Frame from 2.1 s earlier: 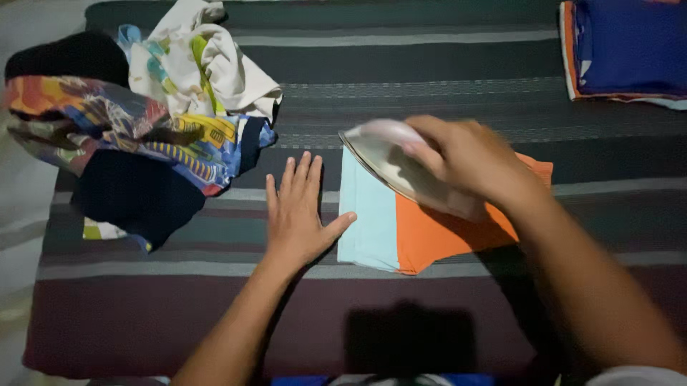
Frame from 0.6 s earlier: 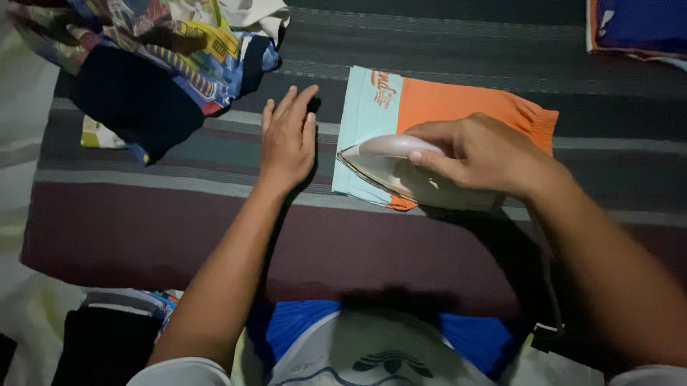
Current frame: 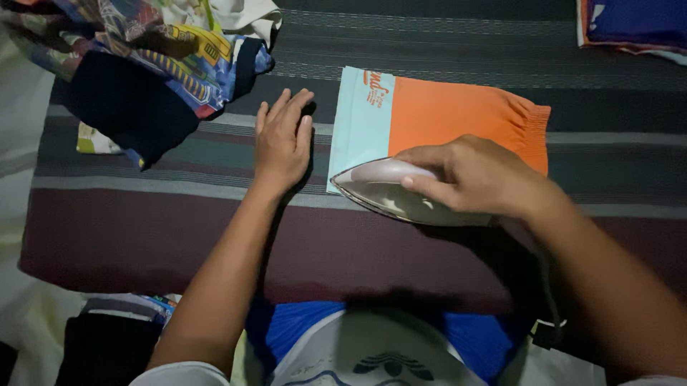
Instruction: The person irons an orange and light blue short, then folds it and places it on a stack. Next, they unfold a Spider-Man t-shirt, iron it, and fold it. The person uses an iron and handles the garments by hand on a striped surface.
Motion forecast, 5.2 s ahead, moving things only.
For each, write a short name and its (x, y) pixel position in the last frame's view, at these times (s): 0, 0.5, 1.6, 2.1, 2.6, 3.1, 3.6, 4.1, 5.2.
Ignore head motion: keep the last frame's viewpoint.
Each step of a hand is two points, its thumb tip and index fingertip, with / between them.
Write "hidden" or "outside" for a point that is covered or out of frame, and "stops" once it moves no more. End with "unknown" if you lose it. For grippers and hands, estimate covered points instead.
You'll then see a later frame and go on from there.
white clothes iron: (410, 193) (422, 191) (489, 141) (531, 107) (604, 117) outside (678, 152) (650, 163) (650, 163)
orange and light blue shorts: (429, 131) (429, 131) (429, 131) (429, 131) (429, 131) (429, 131) (429, 131) (429, 131) (378, 125)
left hand: (307, 119)/(309, 96) (303, 104)/(306, 83) (394, 109)/(368, 64) (468, 148)/(459, 105) (472, 147)/(459, 106) (457, 160)/(455, 135) (442, 157)/(437, 133) (435, 138)/(431, 126) (352, 91)/(330, 65)
right hand: (401, 184)/(391, 164) (428, 177)/(413, 142) (503, 115)/(523, 61) (558, 70)/(593, 15) (643, 107)/outside (681, 147)/outside (648, 181)/outside (508, 141)/(546, 139) (394, 141)/(413, 125)

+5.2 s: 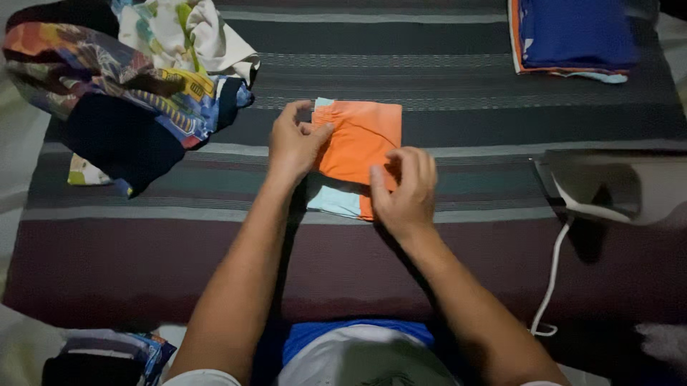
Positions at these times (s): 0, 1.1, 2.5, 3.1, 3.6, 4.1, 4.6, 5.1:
orange and light blue shorts: (354, 157) (357, 155) (374, 153) stops
left hand: (331, 127)/(311, 105) (329, 129)/(322, 105) (337, 180)/(318, 160) (347, 195)/(330, 210) (340, 114)/(307, 103) (352, 115)/(337, 103) (355, 95)/(342, 77) (343, 95)/(344, 83)
right hand: (371, 171)/(386, 156) (390, 116)/(398, 113) (394, 100)/(402, 92) (392, 92)/(395, 98) (388, 147)/(399, 126) (352, 202)/(374, 154) (381, 171)/(382, 168) (364, 177)/(365, 157)

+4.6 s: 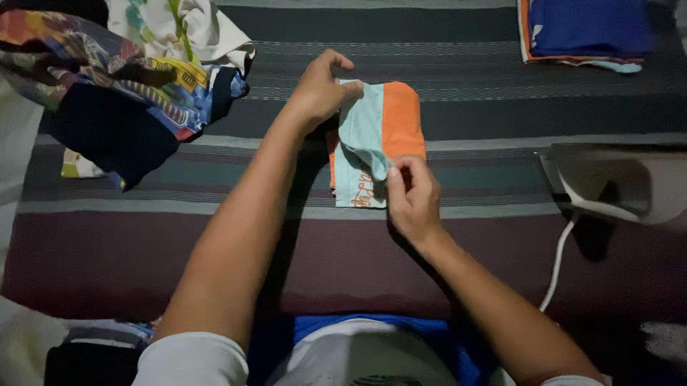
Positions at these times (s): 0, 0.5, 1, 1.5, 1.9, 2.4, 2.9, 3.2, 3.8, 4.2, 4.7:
orange and light blue shorts: (377, 144) (375, 149) (375, 149) (377, 152) (377, 154) (377, 154) (376, 163) (380, 164) (395, 165) (392, 163) (400, 164)
left hand: (360, 91)/(346, 72) (347, 91)/(347, 79) (394, 146)/(370, 103) (387, 145)/(367, 106) (373, 140)/(364, 108) (372, 184)/(355, 144) (427, 91)/(405, 88) (409, 107)/(388, 90) (385, 131)/(387, 123) (380, 122)/(379, 106) (376, 143)/(373, 118)
right hand: (387, 172)/(389, 168) (370, 178)/(370, 157) (392, 89)/(396, 100) (395, 102)/(394, 87) (385, 139)/(405, 98) (410, 204)/(441, 162) (413, 210)/(415, 171) (412, 210)/(414, 172) (429, 163)/(432, 142) (406, 107)/(396, 101) (388, 151)/(400, 116)

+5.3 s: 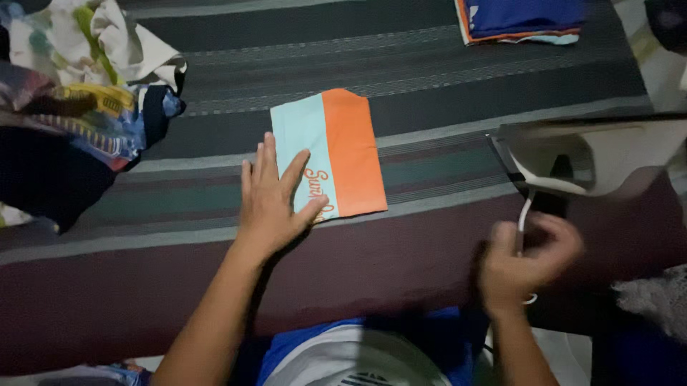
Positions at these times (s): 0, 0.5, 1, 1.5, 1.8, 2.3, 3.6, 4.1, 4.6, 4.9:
white clothes iron: (585, 157) (576, 126) (363, 202) (364, 197) (349, 203) (347, 178) (348, 128) (384, 91) (335, 174) (355, 186)
left hand: (325, 201)/(304, 151) (310, 188)/(301, 157) (309, 161)/(307, 137) (309, 163)/(309, 141) (282, 147)/(279, 109) (333, 218)/(265, 123) (326, 218)/(299, 140) (321, 207)/(293, 142) (263, 163)/(299, 148) (273, 158)/(296, 148)
right hand: (507, 223)/(540, 222) (582, 153)/(591, 147) (350, 195)/(380, 181) (363, 197)/(394, 187) (364, 202)/(384, 191) (367, 170)/(389, 160) (347, 93)/(385, 94) (386, 48)/(414, 58) (336, 183)/(366, 166) (355, 223)/(382, 202)

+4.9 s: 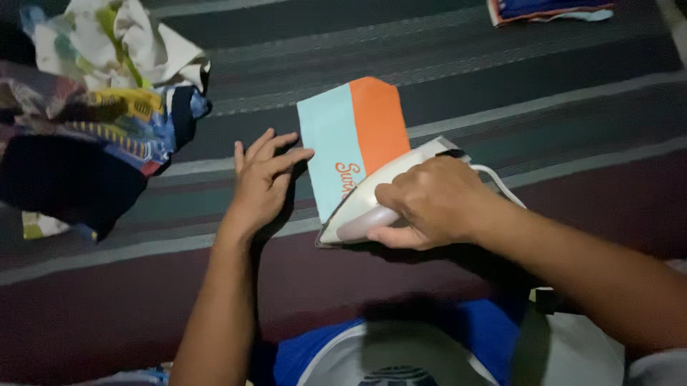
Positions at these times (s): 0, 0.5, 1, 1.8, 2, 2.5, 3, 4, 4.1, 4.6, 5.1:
white clothes iron: (389, 199) (660, 84) (671, 158) (676, 179) stops
orange and light blue shorts: (354, 145) (354, 145) (372, 150) (468, 141) (437, 162) outside outside outside stops
Spider-Man t-shirt: (81, 145) (81, 145) (81, 145) (81, 145) (81, 145) (81, 145) (81, 145) (81, 145) (81, 145) (113, 100) (173, 102)
left hand: (288, 167)/(310, 155) (298, 149)/(284, 146) (335, 154)/(303, 144) (380, 184)/(402, 162) (366, 175)/(385, 164) (352, 32)/outside (396, 6)/outside (229, 122)/(222, 113) (216, 120)/(209, 113) (99, 134)/(46, 135) (209, 153)/(191, 140)
right hand: (378, 230)/(404, 207) (644, 120)/(679, 102) (637, 180)/(656, 188) (506, 97)/(452, 116) (433, 138)/(414, 135) outside (462, 1)/outside (295, 113)/(294, 94) (264, 117)/(263, 91) (253, 95)/(255, 88) (322, 72)/(318, 73)

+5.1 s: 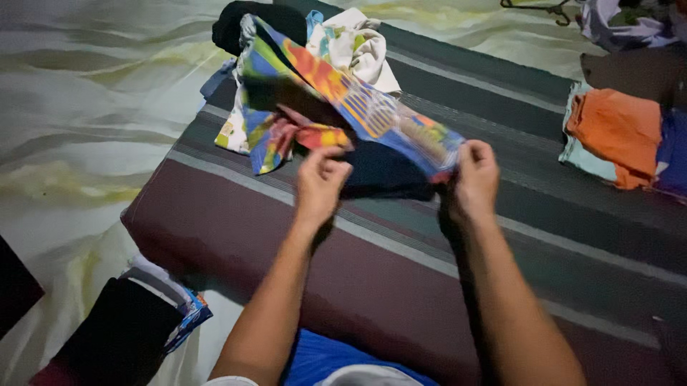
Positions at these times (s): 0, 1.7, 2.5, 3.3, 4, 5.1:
Spider-Man t-shirt: (343, 118) (551, 95) (447, 227) (436, 224) (446, 214) (446, 213)
left hand: (350, 165)/(343, 149) (412, 14)/(413, 21) (375, 132)/(371, 120) (379, 113)/(374, 102) (368, 182)/(348, 146) (337, 249)/(335, 228)
right hand: (464, 145)/(459, 145) outside (602, 210)/(596, 217) (560, 142)/(555, 143) (547, 224)/(576, 206) (538, 348)/(534, 333)

